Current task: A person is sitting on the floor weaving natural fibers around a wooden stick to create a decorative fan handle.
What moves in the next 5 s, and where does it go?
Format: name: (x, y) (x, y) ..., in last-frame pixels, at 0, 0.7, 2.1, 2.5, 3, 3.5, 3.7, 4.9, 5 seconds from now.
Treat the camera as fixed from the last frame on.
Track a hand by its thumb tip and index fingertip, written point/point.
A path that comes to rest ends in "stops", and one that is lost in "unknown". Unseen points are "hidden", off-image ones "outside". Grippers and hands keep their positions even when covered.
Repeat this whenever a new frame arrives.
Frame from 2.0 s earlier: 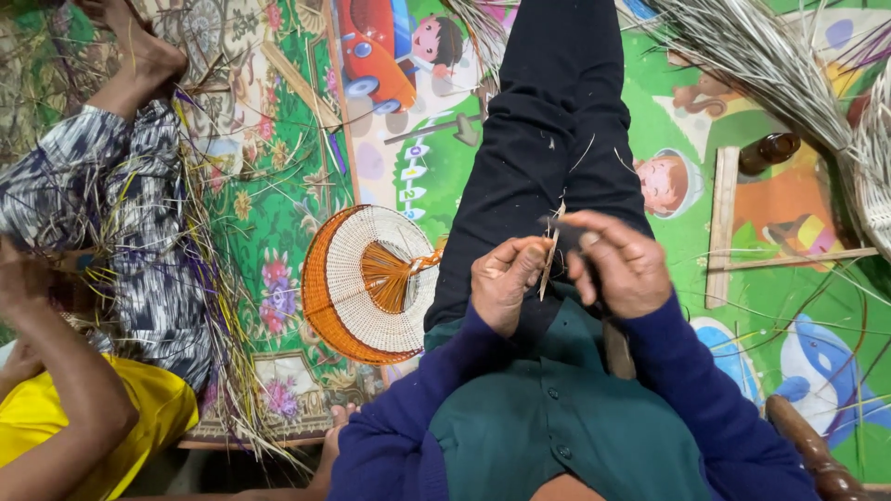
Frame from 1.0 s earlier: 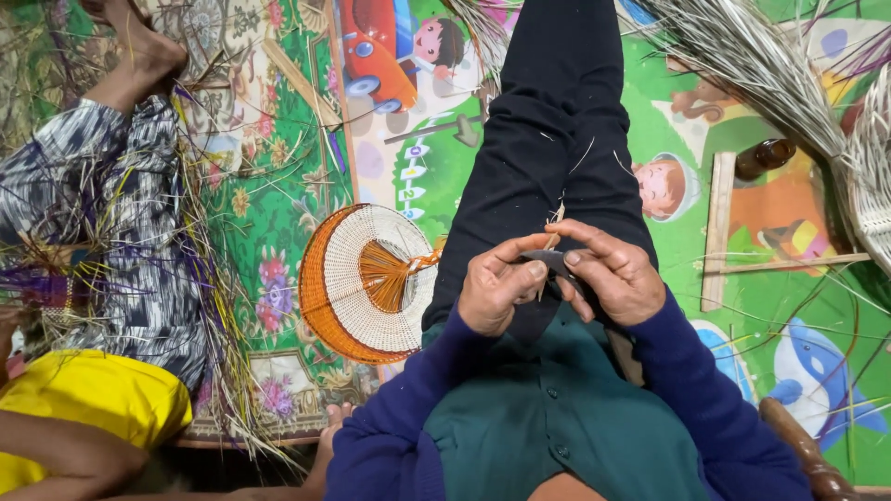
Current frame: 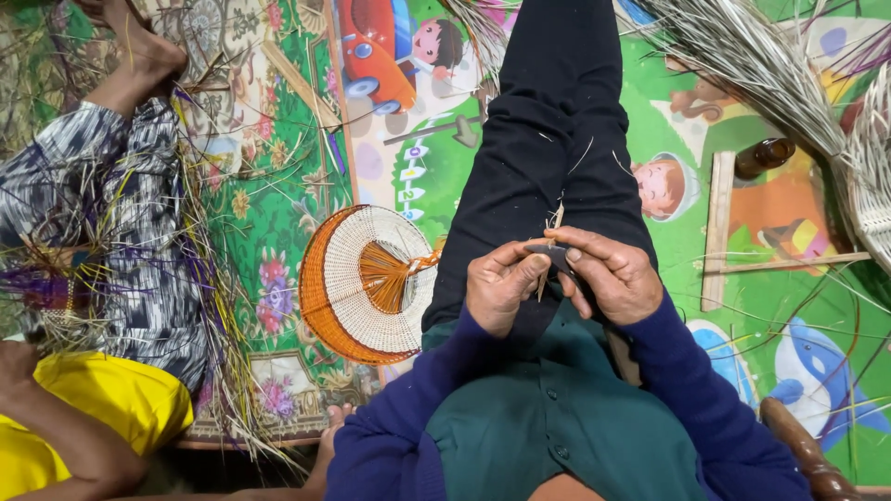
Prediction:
knife with wooden handle: (558, 257) (575, 241) (556, 254) (573, 238) (551, 255) stops
right hand: (575, 254)/(555, 235) (600, 242)/(584, 209) (571, 254)/(552, 237) (596, 241)/(578, 219) (570, 256)/(556, 216) (570, 254)/(553, 225) stops

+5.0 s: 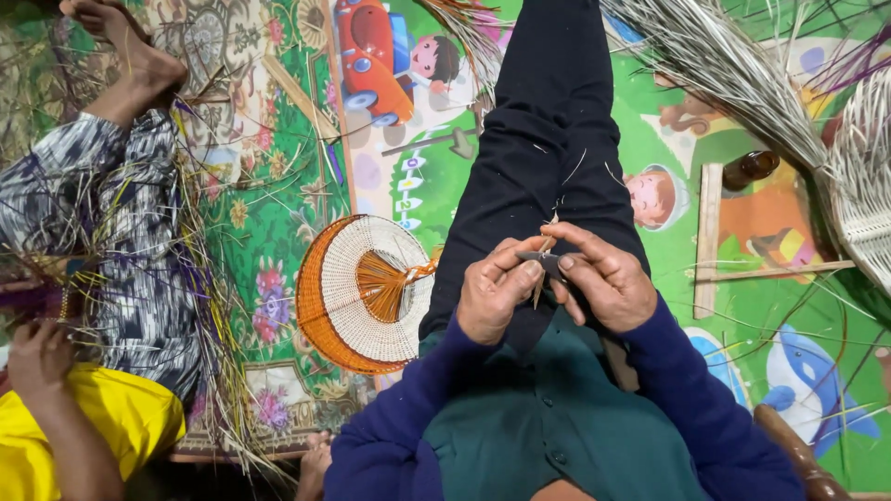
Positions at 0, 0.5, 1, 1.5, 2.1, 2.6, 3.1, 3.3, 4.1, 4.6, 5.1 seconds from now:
left hand: (538, 266)/(540, 237) (542, 260)/(543, 242) (543, 261)/(542, 257) (530, 259)/(536, 234) (537, 260)/(540, 239) (541, 260)/(544, 265) (531, 263)/(539, 242) (538, 265)/(540, 240) (539, 260)/(541, 274) (542, 262)/(550, 267) (540, 260)/(542, 270)

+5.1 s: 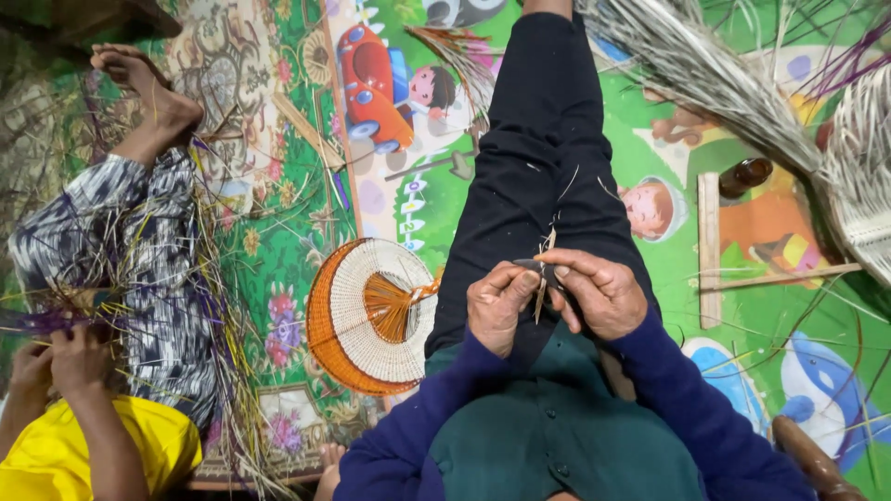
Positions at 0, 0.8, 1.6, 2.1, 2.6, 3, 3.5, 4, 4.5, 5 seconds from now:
knife with wooden handle: (547, 270) (559, 254) (595, 279) (596, 288) (551, 271) (535, 274) (539, 272) (542, 269) (587, 229) (544, 274)
small thin wooden sliver: hidden (518, 255) (501, 253) (497, 251) (518, 255) (524, 257) (524, 257) (525, 258) (525, 259) (534, 262)
left hand: (536, 272)/(539, 282) (512, 259)/(517, 243) (503, 249)/(506, 242) (495, 247)/(498, 241) (514, 269)/(511, 242) (514, 274)/(521, 248) (525, 272)/(531, 269) (528, 270)/(530, 276) (521, 269)/(526, 251) (527, 280)/(533, 257)
right hand: (564, 270)/(545, 256) (578, 257)/(562, 227) (576, 237)/(564, 225) (577, 247)/(561, 233) (570, 268)/(548, 234) (554, 277)/(533, 236) (557, 273)/(537, 245) (560, 271)/(537, 253) (608, 240)/(593, 206) (565, 277)/(537, 249)

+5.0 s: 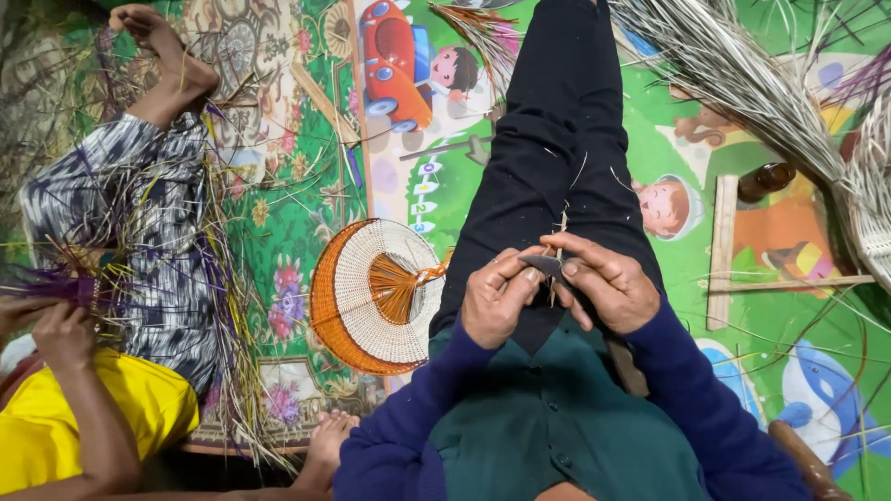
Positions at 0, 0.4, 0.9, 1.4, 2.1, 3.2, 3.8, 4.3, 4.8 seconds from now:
knife with wooden handle: (553, 266) (551, 265) (561, 251) (553, 266) (554, 269) (556, 270) (581, 249) (552, 263) (554, 263)
right hand: (573, 270)/(548, 240) (571, 268)/(548, 245) (583, 259)/(562, 238) (571, 269)/(549, 242) (573, 272)/(550, 254) (574, 271)/(552, 255) (607, 255)/(594, 215) (572, 268)/(556, 233) (572, 267)/(553, 241)

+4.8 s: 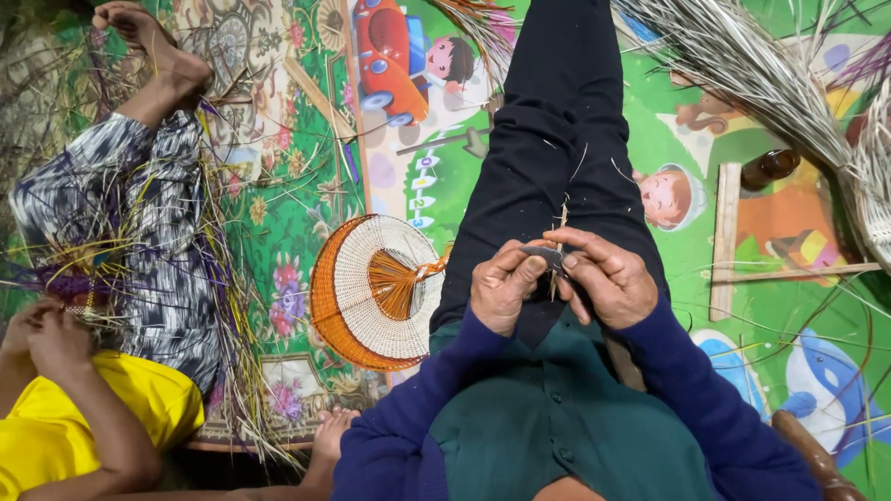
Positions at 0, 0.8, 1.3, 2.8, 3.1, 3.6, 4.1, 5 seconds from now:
knife with wooden handle: (554, 257) (555, 257) (556, 258) (557, 259) (557, 262) (596, 235) (577, 251) (558, 268)
left hand: (541, 258)/(548, 247) (542, 256)/(546, 256) (540, 260)/(544, 256) (543, 262)/(543, 253) (545, 263)/(542, 261) (534, 255)/(534, 244) (530, 254)/(531, 232) (545, 273)/(543, 260)
right hand: (573, 261)/(552, 235) (573, 263)/(553, 239) (574, 262)/(555, 245) (575, 261)/(556, 243) (574, 264)/(554, 247) (615, 247)/(601, 219) (600, 256)/(589, 214) (578, 271)/(556, 255)

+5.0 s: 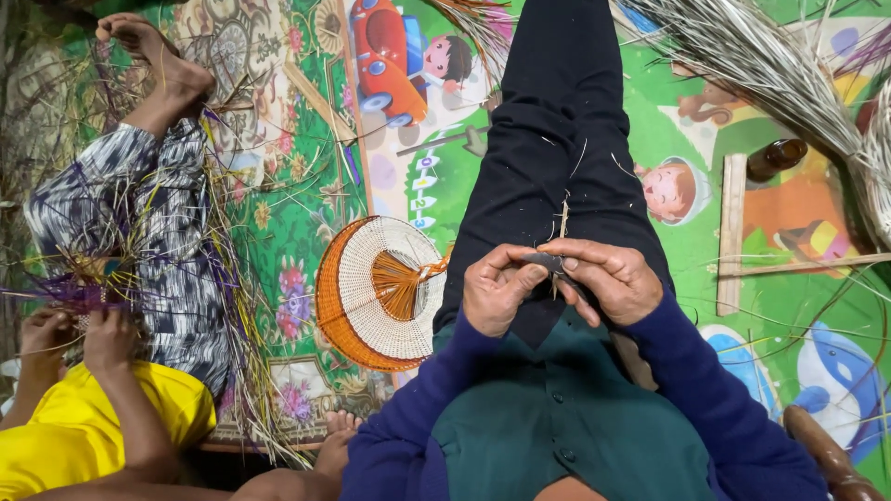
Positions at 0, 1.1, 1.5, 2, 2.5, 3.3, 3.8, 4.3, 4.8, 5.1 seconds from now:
knife with wooden handle: (554, 263) (575, 242) (545, 258) (546, 258) (549, 252) (547, 253) (548, 253) (546, 253) (566, 234) (547, 255)
left hand: (543, 269)/(540, 255) (527, 260)/(536, 240) (530, 261)/(536, 236) (536, 262)/(536, 240) (536, 259)/(538, 247) (534, 254)/(538, 247) (534, 252)/(537, 262) (532, 253)/(537, 263) (528, 254)/(536, 233) (535, 258)/(542, 237)
right hand: (575, 265)/(551, 250) (596, 245)/(578, 210) (564, 262)/(545, 225) (566, 258)/(542, 234) (570, 254)/(547, 232) (565, 255)/(544, 232) (566, 254)/(544, 238) (565, 254)/(543, 238) (586, 240)/(568, 212) (565, 256)/(547, 222)

